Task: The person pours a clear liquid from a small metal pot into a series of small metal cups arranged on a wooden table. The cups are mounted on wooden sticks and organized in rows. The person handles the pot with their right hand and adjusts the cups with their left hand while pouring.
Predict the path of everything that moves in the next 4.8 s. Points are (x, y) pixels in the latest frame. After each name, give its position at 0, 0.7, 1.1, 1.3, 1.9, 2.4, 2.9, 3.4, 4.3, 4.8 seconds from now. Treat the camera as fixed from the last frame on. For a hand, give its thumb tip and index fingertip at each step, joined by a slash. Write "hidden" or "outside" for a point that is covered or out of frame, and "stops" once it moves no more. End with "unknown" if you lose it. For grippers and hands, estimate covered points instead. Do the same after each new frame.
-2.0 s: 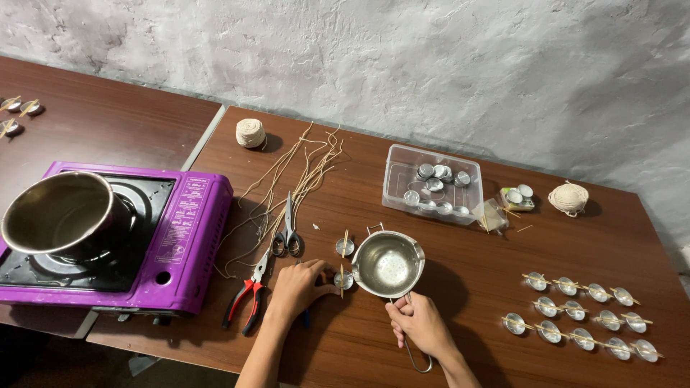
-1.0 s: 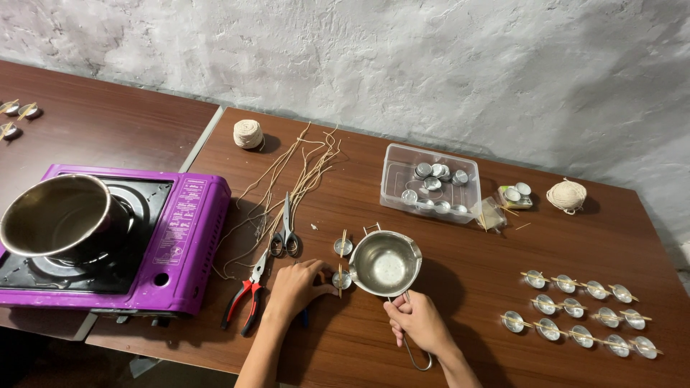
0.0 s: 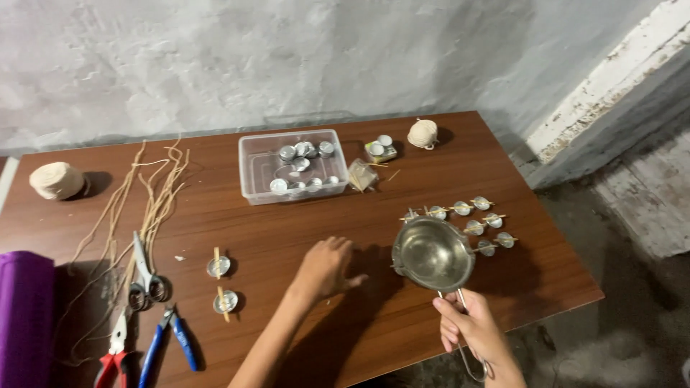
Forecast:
small steel pouring pot with wire handle: (433, 254) (458, 251) (398, 246) (350, 250) (297, 267) (287, 277) (270, 294) (265, 297) (270, 295) (270, 293)
small metal cup with wooden stick: (388, 270) (390, 267) (298, 295) (236, 343) (215, 353) (218, 349) (218, 348) (218, 346) (226, 343) (226, 339)
left hand: (364, 278)/(352, 252) (393, 280)/(386, 255) (310, 302)/(292, 291) (254, 340)/(231, 336) (237, 344)/(209, 350) (242, 344)/(210, 347) (241, 348)/(213, 345) (240, 343)/(212, 342) (246, 340)/(220, 341) (245, 337)/(219, 338)
right hand: (434, 301)/(447, 311) (457, 296)/(467, 305) (404, 291)/(415, 296) (361, 293)/(374, 298) (312, 308)/(328, 312) (301, 319)/(317, 324) (285, 335)/(300, 340) stops

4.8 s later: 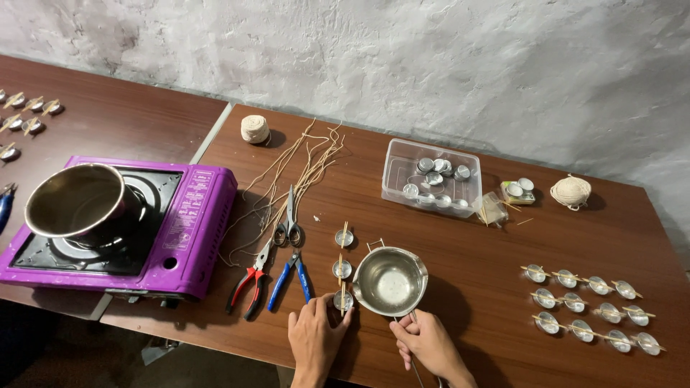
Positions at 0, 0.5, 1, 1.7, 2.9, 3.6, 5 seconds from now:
small steel pouring pot with wire handle: (390, 280) (388, 279) (387, 278) (388, 278) (388, 278) (388, 277) (606, 330)
left hand: (351, 308)/(330, 298) (352, 305)/(331, 295) (352, 306)/(329, 295) (353, 305)/(330, 296) (353, 306)/(331, 296) (353, 305)/(330, 295) (508, 274)/(512, 255)
right hand: (389, 323)/(401, 337) (389, 322)/(400, 334) (387, 321)/(399, 333) (386, 321)/(398, 333) (388, 321)/(399, 332) (387, 320)/(398, 331) (587, 377)/outside

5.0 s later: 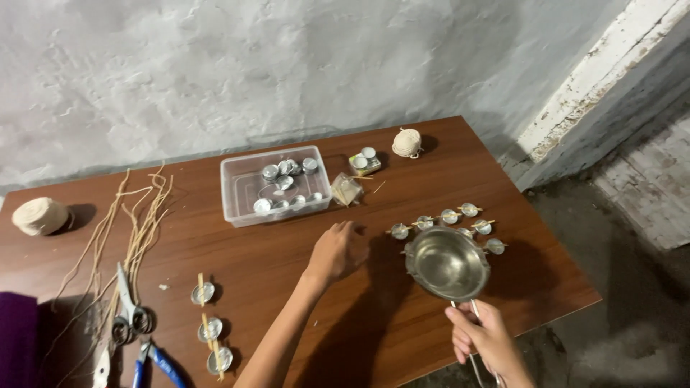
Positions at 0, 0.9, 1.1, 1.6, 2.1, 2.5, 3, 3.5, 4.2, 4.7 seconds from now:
small steel pouring pot with wire handle: (447, 263) (490, 251) (482, 246) (412, 234) (343, 240) (324, 247) (304, 254) (284, 254) (270, 253) (269, 251)
small metal cup with wooden stick: (399, 231) (395, 231) (376, 232) (267, 259) (244, 278) stops
left hand: (365, 249)/(363, 230) (395, 244)/(391, 222) (379, 243)/(370, 221) (276, 263)/(253, 268) (254, 276)/(233, 293) (254, 279)/(232, 295) (253, 277)/(231, 296) (208, 291)/(188, 308) (167, 353)/(158, 360) (168, 354)/(157, 361)
right hand: (447, 311)/(455, 321) (487, 293)/(496, 303) (478, 287)/(482, 295) (416, 275)/(429, 285) (353, 283)/(363, 288) (334, 286)/(346, 291) (313, 293)/(326, 299) (291, 292)/(306, 300) (274, 291)/(286, 301) (273, 290)/(283, 301)

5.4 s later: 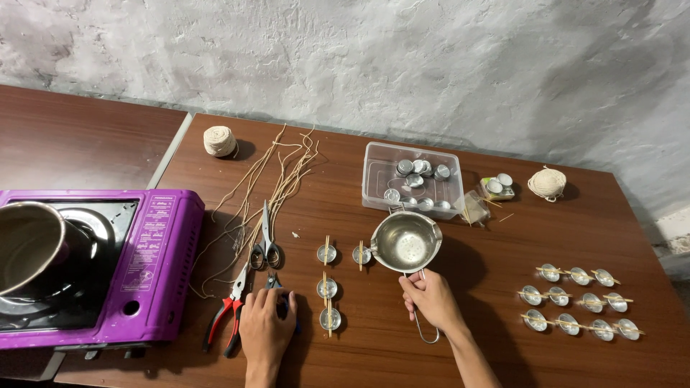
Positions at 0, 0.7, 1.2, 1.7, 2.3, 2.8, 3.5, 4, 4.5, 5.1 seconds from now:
small steel pouring pot with wire handle: (406, 241) (410, 242) (509, 270) (647, 329) (657, 332) (634, 315) (480, 264) (442, 269) (427, 273) (414, 272)
small metal cup with wooden stick: (530, 294) (530, 294) (530, 294) (530, 294) (530, 294) (493, 282) (363, 298) (358, 292) stops
left hand: (292, 295)/(284, 296) (290, 293)/(283, 292) (405, 280)/(410, 268) (509, 302)/(521, 277) (526, 304)/(530, 284) (488, 292)/(491, 272) (370, 305)/(351, 304) (368, 301)/(343, 303) (368, 298)/(343, 298) (365, 298)/(328, 286)
right hand: (399, 278)/(406, 293) (406, 278)/(413, 287) (504, 314)/(510, 325) (625, 372)/(631, 387) (638, 371)/outside (615, 354)/(627, 374) (479, 306)/(486, 318) (443, 309)/(451, 319) (428, 314)/(440, 326) (414, 314)/(426, 326)

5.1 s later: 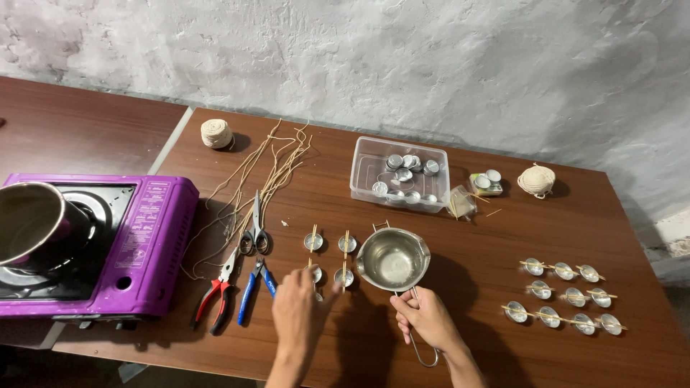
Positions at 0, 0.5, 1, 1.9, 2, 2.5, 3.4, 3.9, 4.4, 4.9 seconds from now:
small steel pouring pot with wire handle: (394, 259) (386, 260) (383, 257) (385, 259) (385, 259) (386, 260) (454, 275) (628, 353) (635, 357) (541, 303)
small metal cup with wooden stick: (516, 311) (516, 311) (516, 311) (516, 311) (516, 311) (516, 311) (516, 311) (516, 311) (508, 305) (405, 304)
left hand: (345, 283)/(311, 270) (267, 285)/(258, 287) (271, 288)/(261, 291) (271, 287)/(262, 288) (271, 287)/(263, 287) (271, 287)/(263, 288) (346, 266)/(345, 262) (512, 332)/(513, 294) (508, 318)/(507, 298) (409, 314)/(396, 299)
right hand: (391, 298)/(402, 310) (383, 300)/(394, 313) (381, 297)/(392, 310) (384, 298)/(395, 311) (384, 299)/(394, 311) (384, 299)/(394, 311) (451, 321)/(461, 332) outside outside (531, 350)/(538, 364)

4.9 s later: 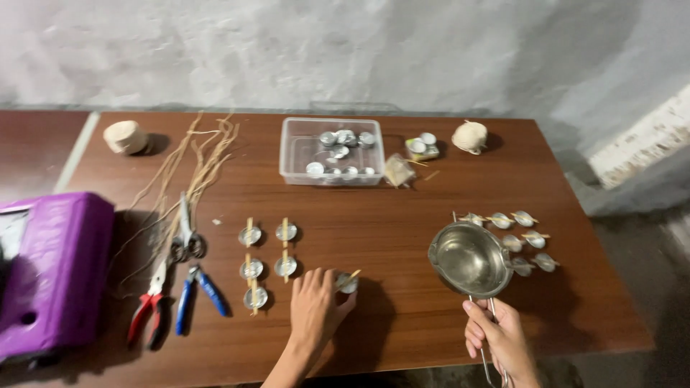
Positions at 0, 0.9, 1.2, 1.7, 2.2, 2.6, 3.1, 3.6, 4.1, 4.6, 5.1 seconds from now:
small steel pouring pot with wire handle: (470, 259) (374, 251) (373, 252) (370, 254) (350, 266) (331, 272) (322, 276) stops
small metal cup with wooden stick: (346, 283) (284, 309) stops
left hand: (353, 292)/(337, 280) (297, 314)/(270, 311) (297, 310)/(270, 311) (297, 308)/(270, 312) (289, 323)/(257, 318) (191, 303)/(175, 305) (194, 301)/(186, 306) stops
right hand: (464, 305)/(472, 317) (379, 293)/(390, 302) (378, 293)/(388, 304) (374, 295)/(386, 307) (355, 310)/(368, 320) (334, 316)/(346, 327) (326, 320)/(336, 331) stops

